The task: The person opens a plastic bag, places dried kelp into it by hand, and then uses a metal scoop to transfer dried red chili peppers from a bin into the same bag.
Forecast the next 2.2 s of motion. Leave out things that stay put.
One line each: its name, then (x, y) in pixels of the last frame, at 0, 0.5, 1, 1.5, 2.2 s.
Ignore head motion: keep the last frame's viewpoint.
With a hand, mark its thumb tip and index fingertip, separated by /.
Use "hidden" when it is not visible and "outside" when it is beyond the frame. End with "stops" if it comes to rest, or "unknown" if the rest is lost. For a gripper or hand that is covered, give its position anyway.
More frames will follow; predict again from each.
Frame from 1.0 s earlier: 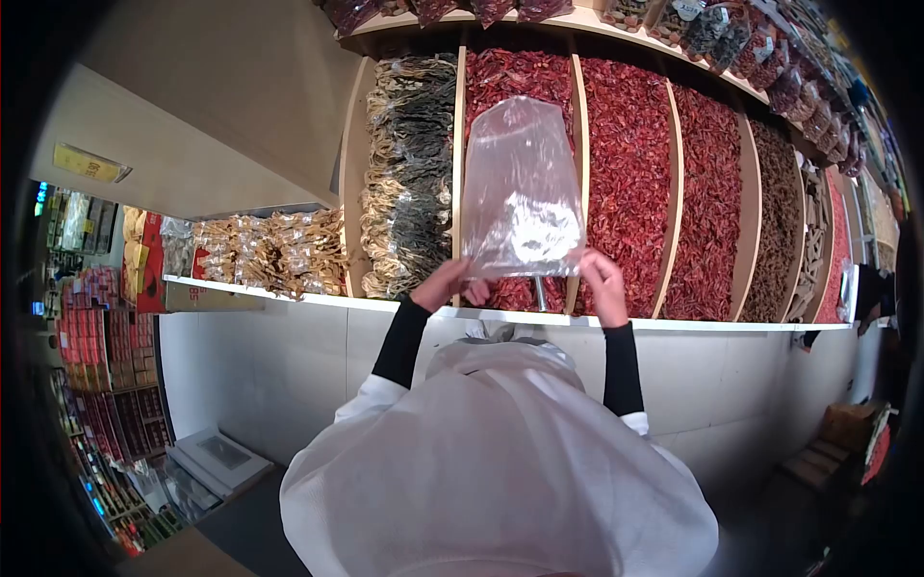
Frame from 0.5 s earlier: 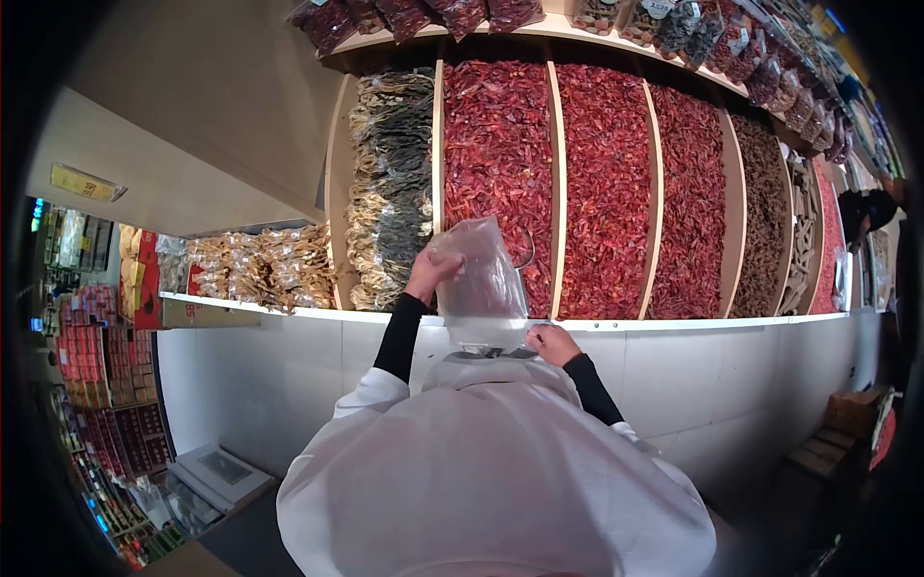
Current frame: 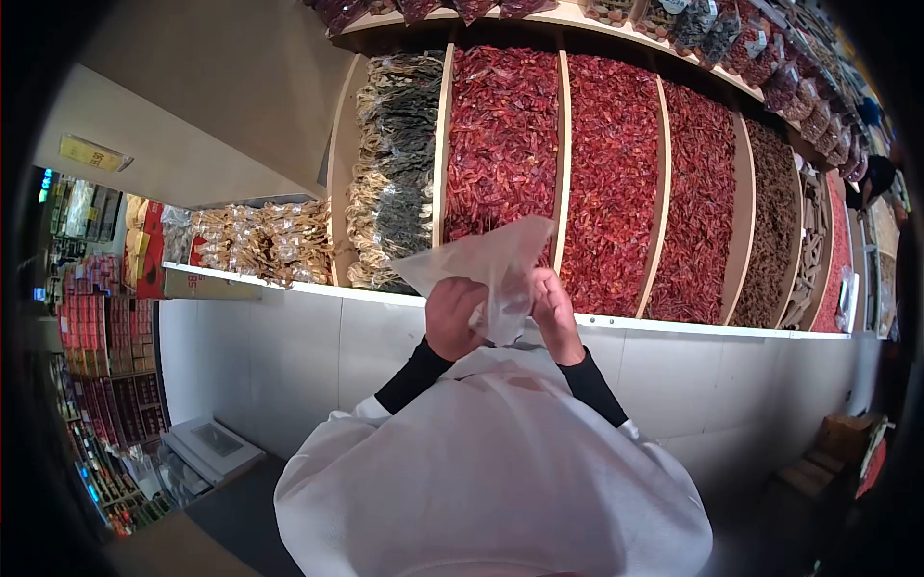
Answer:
clear plastic bag: (484, 267) (495, 274) (489, 304) (470, 305) (426, 326)
left hand: (491, 309)/(483, 288) (492, 314)/(483, 300) (464, 312)/(466, 319) (430, 292)/(439, 301) (382, 302)/(394, 309)
right hand: (524, 300)/(524, 283) (513, 312)/(511, 312) (530, 304)/(524, 300) (528, 304)/(535, 294) (514, 257)/(504, 270)

